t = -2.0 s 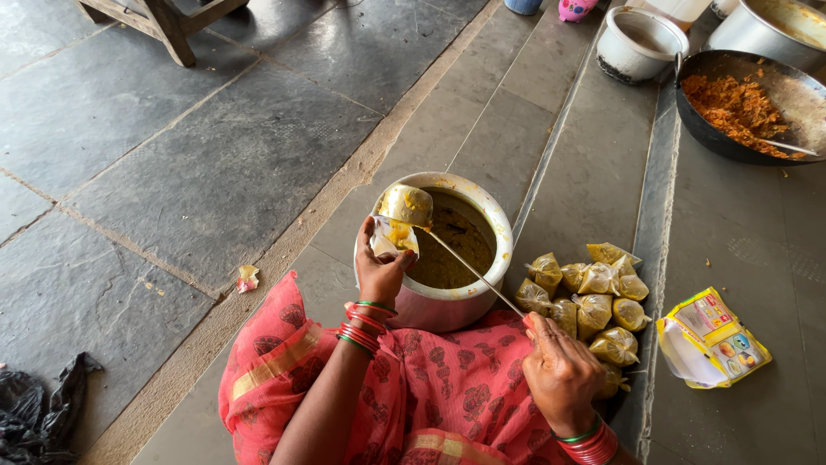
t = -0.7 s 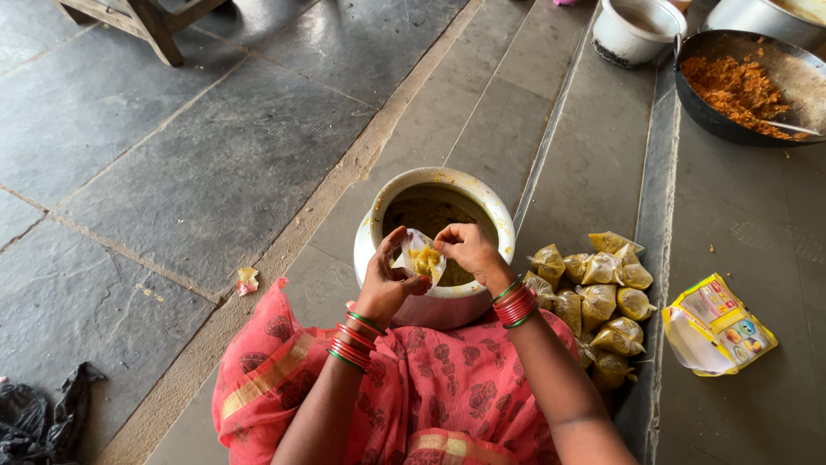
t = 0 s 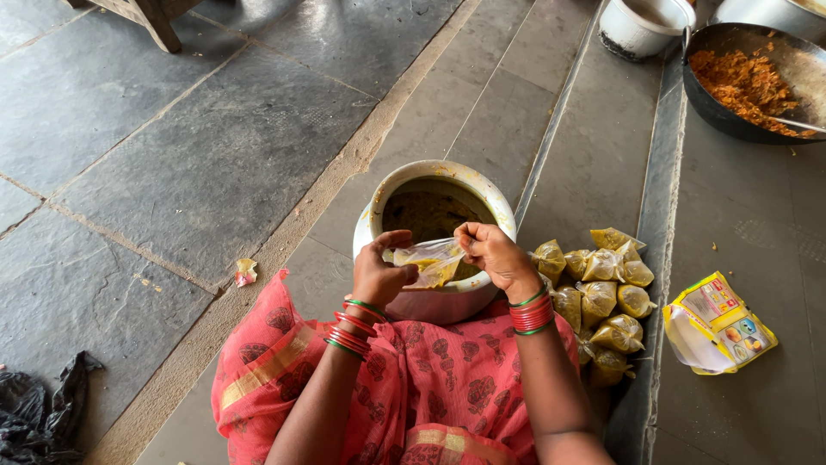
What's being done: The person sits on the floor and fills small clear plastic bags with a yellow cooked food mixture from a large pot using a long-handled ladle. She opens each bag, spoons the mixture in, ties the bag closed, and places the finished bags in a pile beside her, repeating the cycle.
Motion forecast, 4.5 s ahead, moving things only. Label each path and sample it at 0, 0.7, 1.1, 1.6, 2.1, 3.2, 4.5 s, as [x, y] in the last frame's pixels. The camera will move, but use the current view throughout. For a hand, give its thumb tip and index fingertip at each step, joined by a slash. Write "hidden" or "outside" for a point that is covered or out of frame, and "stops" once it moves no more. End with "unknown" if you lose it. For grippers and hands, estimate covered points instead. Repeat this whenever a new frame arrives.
small clear plastic bag: [430, 262] [428, 278] [423, 281] [410, 283] [410, 290] [414, 283] [407, 305]
left hand: [413, 268]/[408, 238] [396, 281]/[392, 264] [390, 282]/[392, 264] [369, 286]/[380, 268] [365, 287]/[373, 276] [386, 275]/[393, 269] [367, 294]/[375, 289]
right hand: [463, 248]/[462, 242] [463, 259]/[465, 255] [457, 258]/[460, 256] [447, 270]/[448, 260] [445, 271]/[448, 265] [436, 279]/[448, 237] [425, 279]/[421, 283]

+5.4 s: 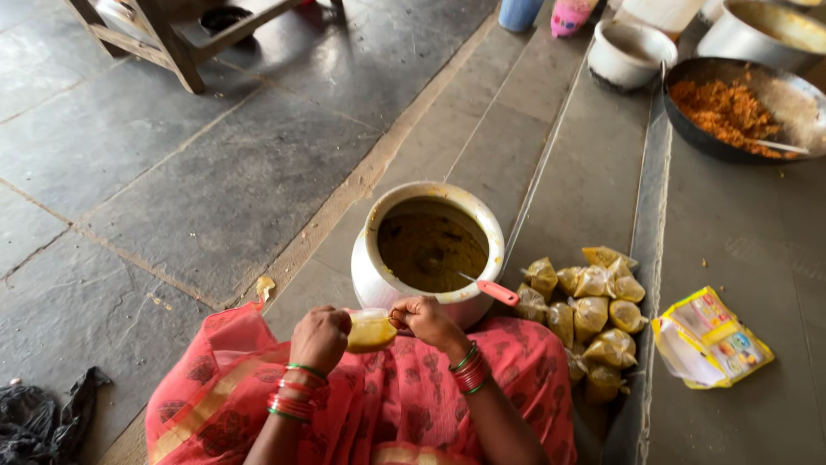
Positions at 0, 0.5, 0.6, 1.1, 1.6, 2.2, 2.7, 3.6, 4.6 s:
small clear plastic bag: [369, 332] [383, 325] [385, 323] [381, 319] [384, 316] [379, 317] [378, 363] [395, 346] [393, 327]
left hand: [342, 323]/[345, 328] [365, 316]/[367, 337] [367, 317]/[368, 336] [362, 316]/[371, 324] [364, 315]/[376, 314] [363, 323]/[369, 333] [372, 339]/[377, 345] [386, 335]/[383, 332] [388, 331]/[391, 331]
right hand: [394, 315]/[392, 321] [411, 290]/[409, 294] [409, 286]/[407, 286] [395, 314]/[390, 292] [397, 313]/[398, 289] [389, 320]/[382, 315] [390, 332]/[370, 334] [386, 321]/[392, 319] [379, 329]/[379, 316]

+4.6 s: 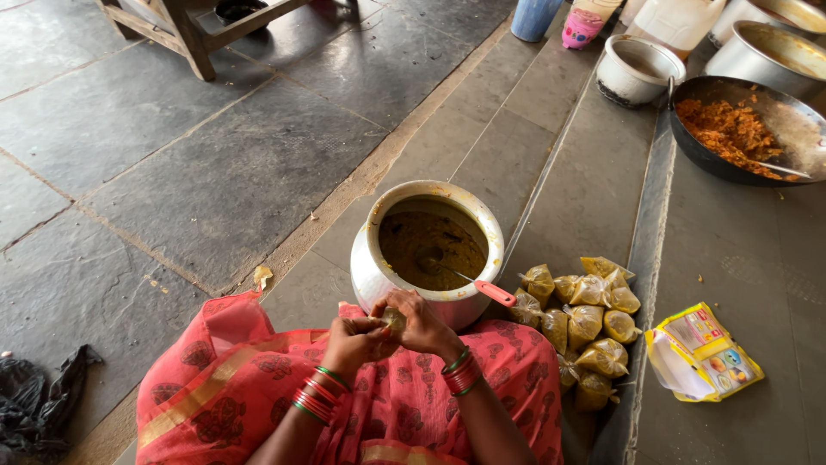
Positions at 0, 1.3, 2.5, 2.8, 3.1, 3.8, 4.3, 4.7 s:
small clear plastic bag: [391, 323] [373, 314] [387, 331] [397, 341] [377, 325] [367, 333] [364, 328] [486, 343]
left hand: [385, 327]/[388, 327] [355, 308]/[361, 313] [377, 334]/[377, 314] [384, 350]/[389, 322] [376, 328]/[367, 318] [356, 314]/[357, 311] [347, 311]/[353, 304] [394, 337]/[402, 326]
right hand: [377, 324]/[378, 311] [404, 298]/[395, 295] [394, 303]/[387, 305] [394, 321]/[389, 324] [388, 310]/[384, 300] [369, 322]/[370, 314] [378, 318]/[383, 313] [525, 327]/[513, 316]

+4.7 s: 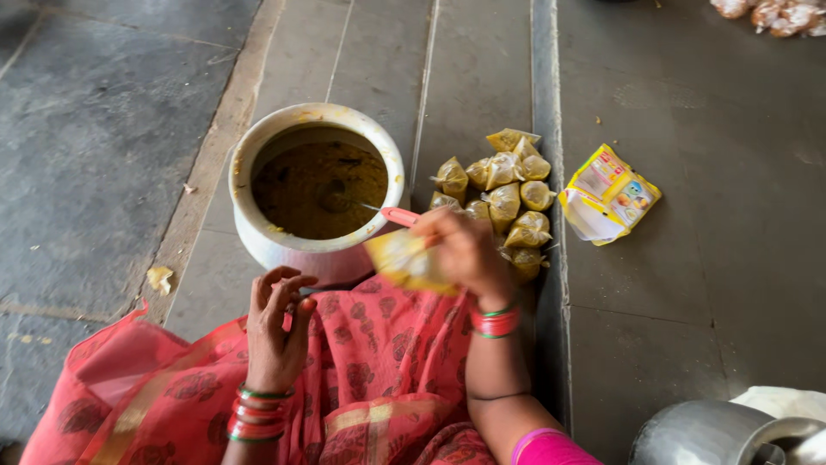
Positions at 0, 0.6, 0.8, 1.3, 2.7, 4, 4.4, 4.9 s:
small clear plastic bag: [408, 261] [466, 188] stops
small clear plastic bag: hidden hidden hidden hidden [342, 261] [343, 260] [330, 267] [345, 283]
left hand: [309, 296]/[312, 283] [319, 315]/[322, 313] [323, 323]/[317, 320] [314, 336]/[309, 330] [304, 295]/[300, 260] [308, 297]/[304, 275] [317, 301]/[297, 281] [312, 314]/[325, 301]
right hand: [438, 234]/[422, 229] [484, 211]/[488, 208] [490, 210]/[497, 205] [541, 231]/[566, 227] [355, 267]/[361, 264] [376, 255]/[372, 247] [363, 266]/[373, 241] [377, 258]/[383, 248]

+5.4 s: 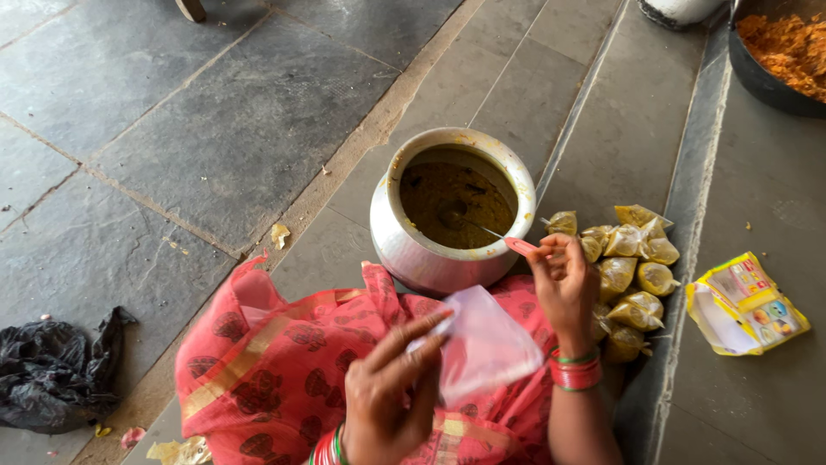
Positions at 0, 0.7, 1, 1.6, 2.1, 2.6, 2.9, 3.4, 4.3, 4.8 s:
long-handled steel ladle with pink grip: [499, 236] [507, 231] [485, 244] [505, 249] [532, 236] [506, 233] [493, 237] [483, 237] [496, 234] [504, 237]
small clear plastic bag: [483, 342] [375, 229] [374, 229] [387, 205] [404, 203] [412, 207] [411, 204] [404, 199] stops
left hand: [426, 357]/[443, 330] [359, 226]/[348, 218] [354, 218]/[349, 218] [369, 197]/[362, 198] [409, 222]/[385, 189] [429, 219]/[400, 184] [431, 211]/[394, 179] [423, 205]/[383, 179] [413, 211]/[375, 186] [414, 216]/[376, 189]
right hand: [530, 252]/[542, 245] [525, 230]/[528, 229] [497, 244]/[497, 244] [565, 276]/[559, 278] [604, 287]/[592, 281] [571, 284]/[569, 265] [564, 294]/[557, 272] [555, 302]/[541, 271] [527, 243]/[521, 247] [550, 257]/[552, 251]

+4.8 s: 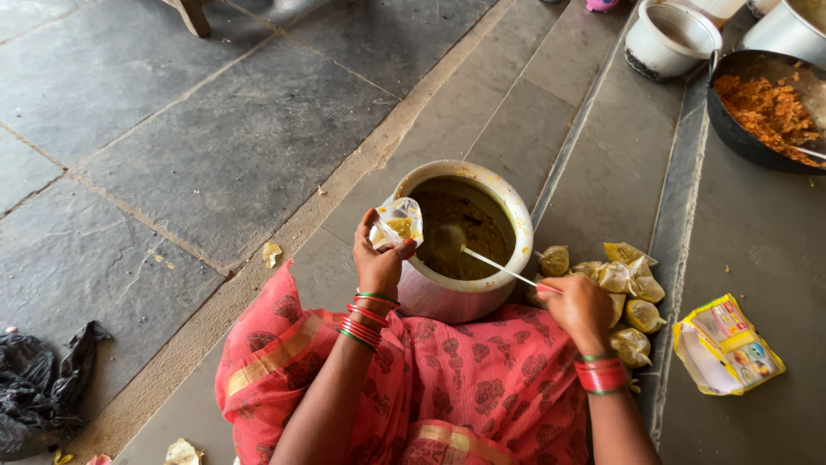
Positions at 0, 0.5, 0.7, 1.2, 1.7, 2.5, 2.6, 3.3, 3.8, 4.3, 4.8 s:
long-handled steel ladle with pink grip: [499, 267] [528, 246] [521, 247] [499, 258] [496, 258] [489, 267] stops
small clear plastic bag: [398, 225] [400, 225] [401, 224] [403, 226] [402, 226] [416, 255] [417, 266] [414, 302] [413, 298] [410, 295] [414, 289]
left hand: [410, 241]/[374, 212] [411, 240]/[378, 209] [412, 240]/[380, 209] [415, 242]/[382, 208] [412, 241]/[380, 209] [408, 277]/[398, 232] [410, 289]/[403, 238] [407, 323]/[408, 273] [377, 297]/[385, 280] [361, 292]/[380, 281] [397, 304]/[391, 274]
right hand: [541, 288]/[542, 282] [579, 304]/[584, 291] [577, 305]/[582, 288] [568, 310]/[564, 288] [555, 311]/[558, 293] [478, 256]/[483, 234] [464, 252]/[464, 234] [438, 292]/[439, 300] [443, 279]/[441, 281] [443, 273]/[442, 276] [449, 265]/[447, 271]

